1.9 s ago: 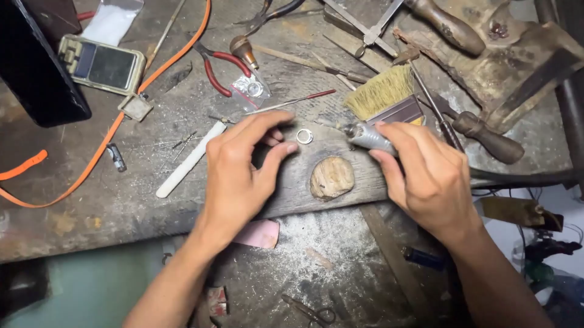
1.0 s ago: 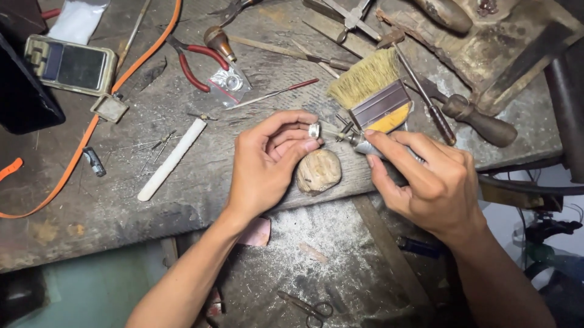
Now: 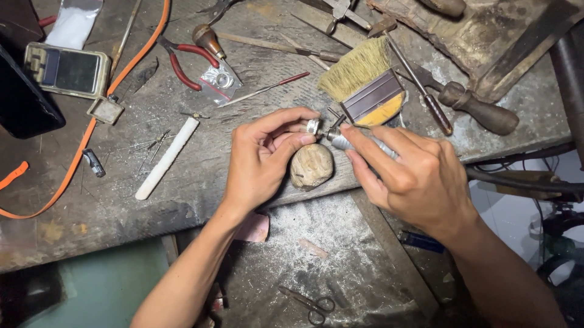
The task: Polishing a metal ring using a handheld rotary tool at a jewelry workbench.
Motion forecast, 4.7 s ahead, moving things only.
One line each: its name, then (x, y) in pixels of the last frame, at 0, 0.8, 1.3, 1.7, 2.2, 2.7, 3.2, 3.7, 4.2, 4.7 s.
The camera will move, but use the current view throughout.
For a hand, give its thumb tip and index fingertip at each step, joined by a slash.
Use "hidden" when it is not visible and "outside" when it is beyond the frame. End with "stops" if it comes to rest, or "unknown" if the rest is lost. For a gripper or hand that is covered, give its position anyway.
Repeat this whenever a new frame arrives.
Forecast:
silver rotary tool handpiece: (360, 144) (361, 145) (379, 145) (361, 147) (363, 148) (367, 147) (360, 147) stops
right hand: (352, 148)/(345, 130) (354, 149)/(348, 130) (377, 147)/(368, 129) (356, 149)/(348, 131) (357, 149)/(350, 132) (361, 149)/(353, 131) (354, 149)/(346, 131) stops

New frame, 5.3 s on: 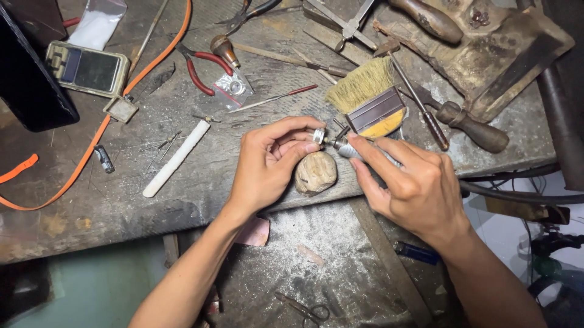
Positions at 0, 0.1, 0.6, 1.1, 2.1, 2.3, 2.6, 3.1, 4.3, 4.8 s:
silver rotary tool handpiece: (364, 154) (362, 157) (362, 156) (363, 157) (368, 156) (369, 157) (369, 156) (384, 157) (366, 156) (367, 156)
right hand: (356, 153)/(350, 137) (356, 156)/(350, 140) (353, 156)/(348, 139) (355, 158)/(349, 139) (359, 156)/(355, 136) (358, 156)/(355, 137) (361, 155)/(357, 138) (375, 157)/(371, 140) (358, 156)/(354, 138) (358, 156)/(353, 137)

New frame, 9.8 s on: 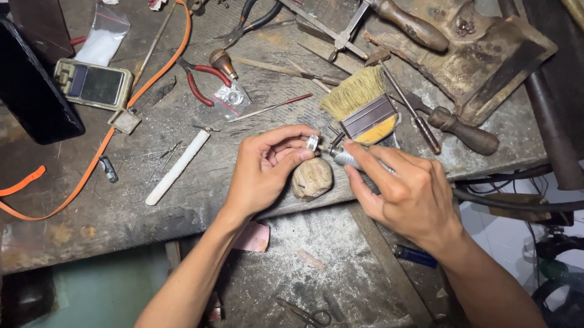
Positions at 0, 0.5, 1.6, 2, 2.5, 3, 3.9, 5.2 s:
silver metal ring: (313, 143) (313, 143) (312, 143) (312, 143) (302, 132) (301, 137) (313, 145) (312, 145)
silver rotary tool handpiece: (360, 162) (359, 164) (366, 162) (364, 162) (374, 162) (371, 164) (360, 164) (360, 167)
left hand: (313, 153)/(316, 133) (313, 153)/(317, 132) (312, 152)/(316, 133) (313, 152)/(316, 133) (298, 139)/(306, 121) (304, 143)/(300, 127) (314, 154)/(318, 135) (313, 153)/(318, 135)
right hand: (350, 164)/(346, 145) (348, 166)/(346, 146) (356, 163)/(354, 144) (355, 164)/(355, 143) (365, 162)/(365, 144) (360, 164)/(359, 147) (350, 166)/(346, 146) (350, 170)/(346, 148)

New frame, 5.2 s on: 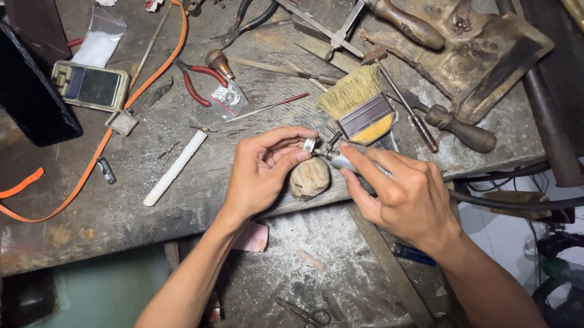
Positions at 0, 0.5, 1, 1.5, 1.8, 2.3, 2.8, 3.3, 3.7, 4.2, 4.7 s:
silver rotary tool handpiece: (357, 166) (356, 166) (355, 165) (365, 166) (361, 164) (363, 163) (357, 163) (372, 165) (362, 165) (358, 162) (357, 162)
right hand: (347, 169)/(342, 147) (347, 169)/(342, 146) (345, 168)/(341, 145) (355, 166)/(351, 145) (353, 166)/(349, 145) (354, 165)/(351, 144) (347, 164)/(344, 144) (364, 165)/(358, 145) (354, 167)/(347, 147) (349, 166)/(344, 144) (348, 165)/(344, 145)

